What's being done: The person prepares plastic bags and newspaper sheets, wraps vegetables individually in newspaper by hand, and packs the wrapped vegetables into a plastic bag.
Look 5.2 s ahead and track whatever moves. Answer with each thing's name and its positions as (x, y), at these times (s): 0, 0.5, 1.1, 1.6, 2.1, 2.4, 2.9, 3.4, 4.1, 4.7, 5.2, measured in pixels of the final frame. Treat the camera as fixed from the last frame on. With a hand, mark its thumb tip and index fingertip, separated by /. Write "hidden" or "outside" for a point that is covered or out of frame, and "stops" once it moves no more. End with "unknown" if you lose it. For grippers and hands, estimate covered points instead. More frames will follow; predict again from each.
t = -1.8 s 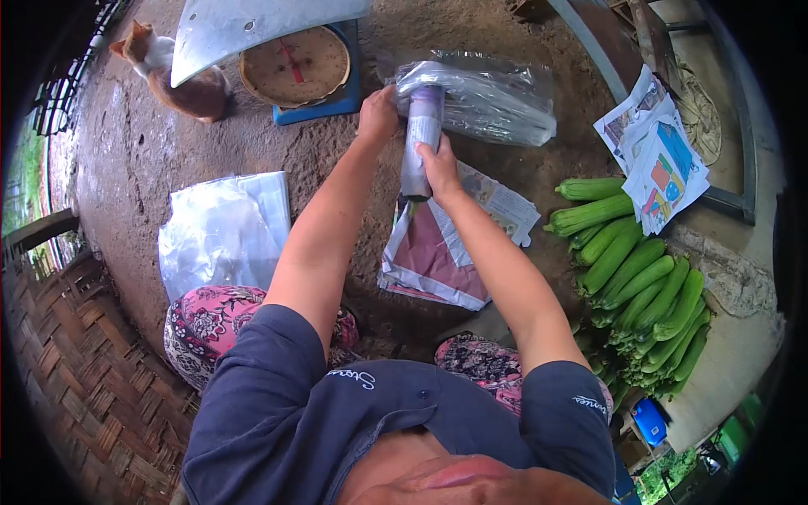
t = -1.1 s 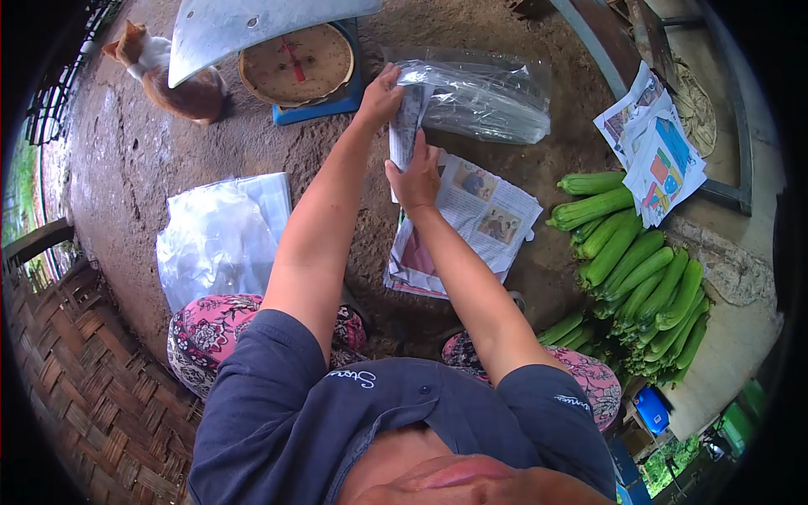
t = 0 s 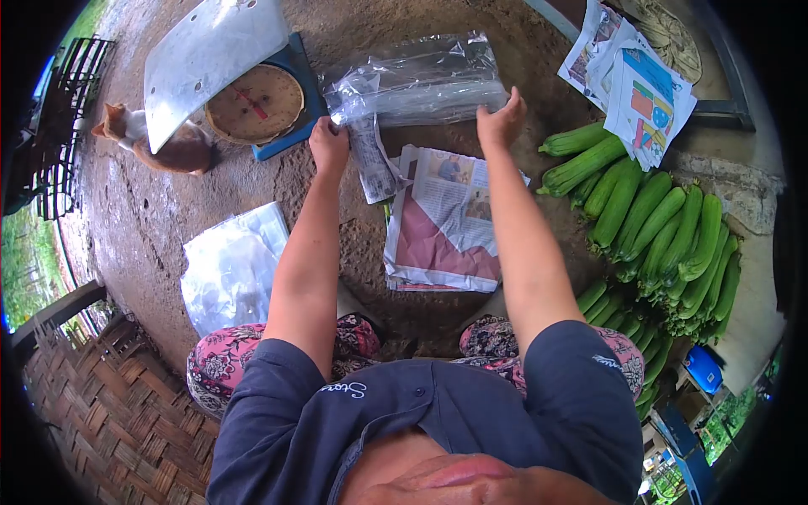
clear plastic bag: (417, 83) (414, 79) (443, 113) stops
long green gourd: (583, 165) (583, 165) (583, 165) (583, 165) (583, 165) (583, 165) (589, 162) (627, 213) (463, 242) stops
long green gourd: (617, 205) (617, 205) (617, 205) (617, 205) (630, 201) (635, 198) (615, 218) stops
left hand: (340, 128)/(333, 124) (339, 132)/(336, 125) (342, 158)/(330, 135) (442, 294)/(456, 256) (430, 293)/(454, 261) (428, 290)/(451, 259) (428, 283)/(449, 251) (446, 279)/(465, 262) (447, 288)/(444, 286) (449, 284)/(448, 282) (449, 283)/(449, 278)
right hand: (485, 103)/(513, 87) (486, 82)/(491, 75) (510, 108)/(522, 95) (598, 207)/(630, 188) (606, 227)/(635, 213) (599, 211)/(611, 191) (554, 183)/(551, 172) (655, 251)/(679, 242) (527, 257)/(528, 249) (490, 298)/(491, 285) (491, 290)/(490, 282)

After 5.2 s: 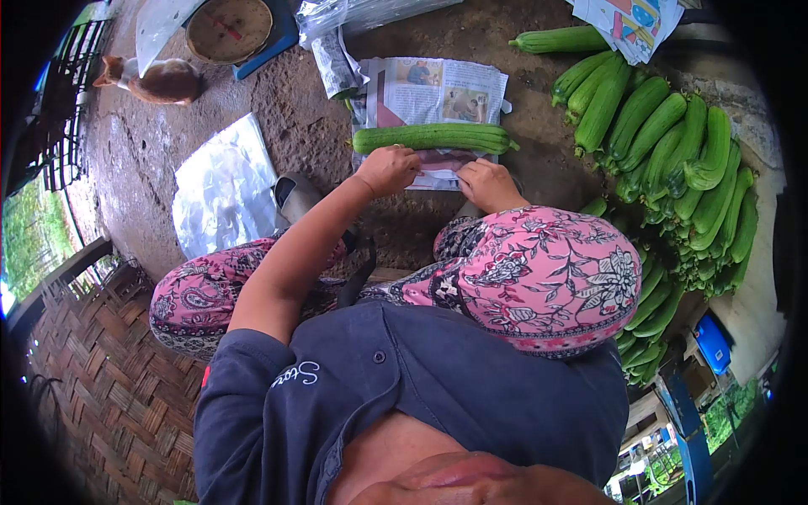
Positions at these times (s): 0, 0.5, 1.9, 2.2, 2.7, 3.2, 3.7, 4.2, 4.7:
left hand: (413, 173)/(414, 168) (412, 166)/(411, 163) (416, 159)/(411, 155) (415, 155)/(412, 153) (415, 163)/(414, 158) (414, 158)/(414, 156) (400, 136)/(397, 130) (405, 122)/(399, 118) (397, 120)/(386, 123)
right hand: (462, 183)/(461, 175) (448, 175)/(449, 169) (455, 161)/(463, 158) (452, 164)/(455, 157) (450, 160)/(457, 156) (482, 160)/(481, 153) (484, 146)/(485, 144) (467, 131)/(468, 120) (432, 136)/(424, 121)

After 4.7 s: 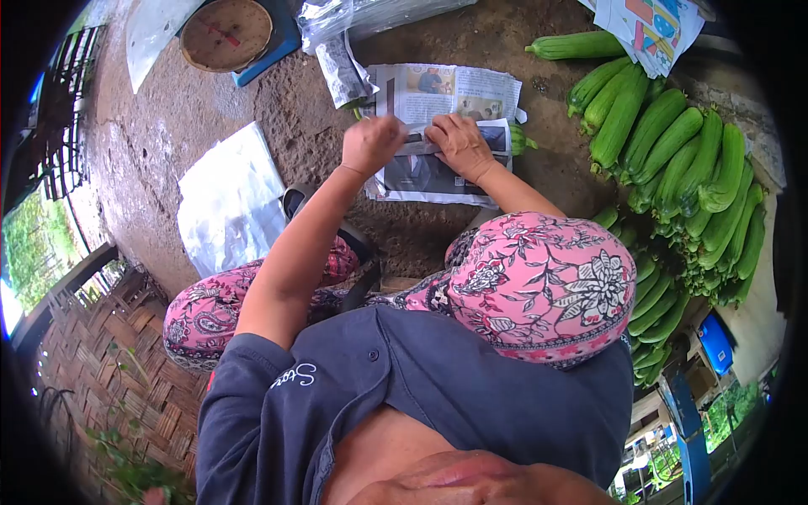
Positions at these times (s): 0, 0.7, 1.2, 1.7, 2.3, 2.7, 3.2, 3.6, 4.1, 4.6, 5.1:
clear plastic bag: (379, 14) (379, 14) (379, 14) (379, 14) (379, 14) (379, 14) (379, 14) (379, 14) outside outside outside
long green gourd: (442, 136) (440, 129) (440, 118) (431, 104) (435, 108) (433, 108) (435, 84) (415, 87) (388, 78) (362, 56) (359, 51)
newspaper sheet with maroon patch: (444, 116) (446, 115) (444, 119) (438, 109) (433, 108) (431, 111) (438, 89) (419, 91) (389, 78) (364, 56) (360, 51)
left hand: (403, 132)/(392, 135) (424, 125)/(438, 129) (449, 98)/(454, 72) (438, 88)/(446, 57) (400, 48)/(419, 34) (401, 32)/(410, 28) (416, 11)/(396, 14) (389, 27)/(387, 33) (318, 42)/(306, 27) (308, 31)/(308, 26) (324, 53)/(286, 52)
right hand: (439, 147)/(431, 133) (438, 139)/(447, 113) (477, 97)/(488, 75) (474, 108)/(473, 111) (468, 147)/(436, 126) (476, 158)/(437, 156) (449, 130)/(449, 97) (421, 116)/(421, 108) (385, 95)/(388, 90) (357, 67)/(363, 61) (351, 65)/(373, 49)

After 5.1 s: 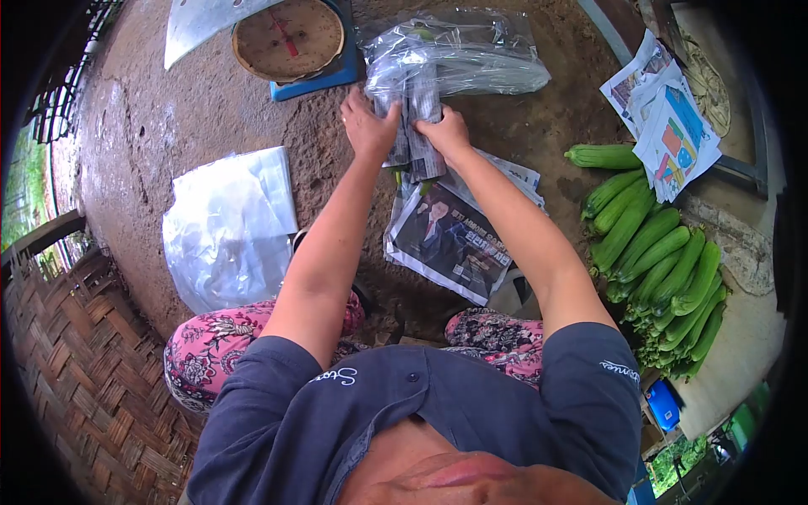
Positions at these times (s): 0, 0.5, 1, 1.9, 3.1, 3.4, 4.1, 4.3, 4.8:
newspaper-wrapped gourd: (393, 120) (379, 102) (379, 104) (385, 112) stops
long green gourd: (622, 230) (622, 230) (622, 230) (622, 230) (632, 260) (692, 331) hidden hidden hidden
green gourd: (605, 157) (605, 157) (605, 157) (605, 157) (605, 157) (605, 157) (605, 157) (605, 157) (624, 168)
left hand: (394, 104)/(353, 87) (390, 89)/(349, 68) (389, 97)/(342, 79) (462, 211)/(478, 176) (435, 278)/(467, 256) (438, 279)/(470, 259) (441, 279)/(472, 256) (439, 274)/(468, 256) (462, 272)/(480, 258)
right hand: (412, 124)/(433, 112) (398, 114)/(426, 103) (399, 125)/(429, 107) (637, 194)/(643, 216) (619, 302)/(605, 294) (662, 370)/(661, 349) (630, 237)/(640, 222) (595, 175)/(593, 155) (626, 182)/(625, 169)

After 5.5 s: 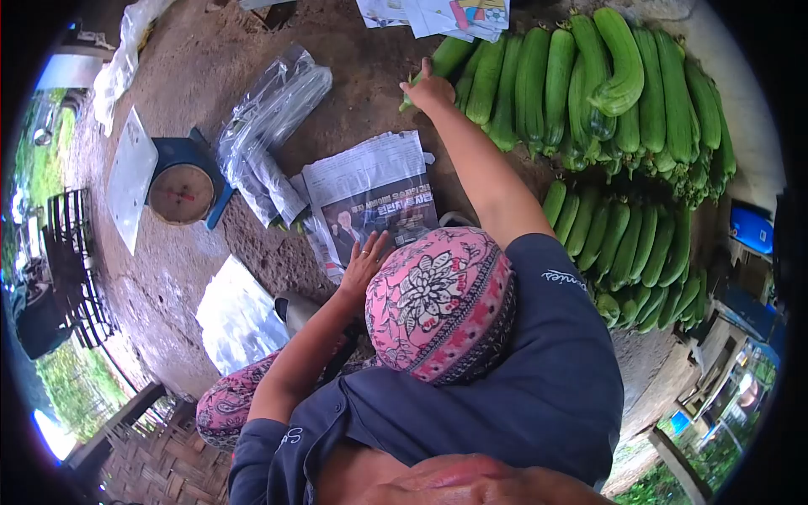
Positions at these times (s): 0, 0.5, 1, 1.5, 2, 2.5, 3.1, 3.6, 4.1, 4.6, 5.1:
green gourd: (438, 66) (433, 111) (378, 202) (377, 224) (374, 224) (375, 224) (369, 208) (367, 205) (368, 216) (346, 209) (344, 156)
newspaper sheet with dark advert: (371, 199) (371, 199) (371, 199) (371, 199) (368, 200) (369, 199) (360, 189) (363, 188) (363, 205) (350, 208) (343, 156)
left hand: (388, 273)/(393, 247) (382, 266)/(393, 238) (384, 260)/(391, 236) (381, 261)/(380, 258) (376, 251)/(375, 250) (377, 251)/(375, 250) (355, 216)/(351, 211) (349, 228)/(342, 231) (359, 217)/(371, 216) (324, 189)/(336, 182) (297, 153)/(310, 153)
right hand: (403, 86)/(428, 58) (434, 138)/(452, 115) (422, 220)/(407, 188) (417, 224)/(394, 202) (420, 238)/(412, 229) (418, 227)/(417, 225) (387, 219)/(381, 214) (371, 215)/(354, 203) (366, 226)/(362, 196) (362, 177)/(369, 174) (343, 174)/(341, 144)

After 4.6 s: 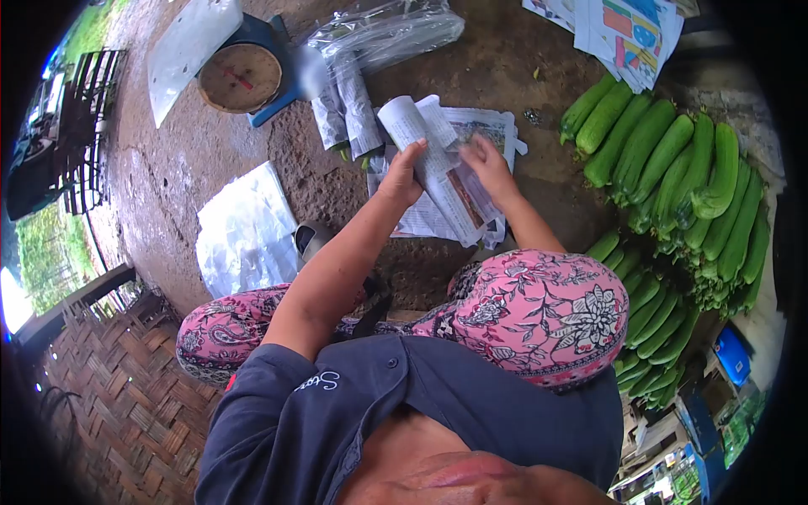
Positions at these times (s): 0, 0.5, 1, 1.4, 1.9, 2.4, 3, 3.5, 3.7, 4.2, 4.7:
green gourd: (429, 168) (454, 115) (400, 89) (381, 85) stops
newspaper sheet with dark advert: (432, 168) (454, 115) (400, 89) (381, 86) stops
green gourd: (586, 106) (586, 106) (586, 106) (586, 106) (586, 106) (586, 106) (586, 106) (586, 106) (586, 106) (584, 99) (561, 113)
left hand: (423, 140)/(431, 137) (410, 88)/(420, 95) (339, 55)/(344, 37) (346, 74)/(353, 58) (360, 82)/(370, 65) (404, 133)/(408, 101) (439, 178)/(453, 151) (445, 180)/(460, 157) (448, 178)/(462, 156) (467, 160)/(480, 138) (468, 162)/(475, 139)
right hand: (464, 145)/(464, 144) (455, 135)/(459, 103) (391, 99)/(402, 80) (360, 81)/(374, 69) (366, 72)/(385, 57) (456, 123)/(451, 101) (556, 129)/(550, 135) (569, 116)/(558, 129) (570, 116)/(554, 127) (585, 121)/(564, 120) (552, 156)/(539, 158)

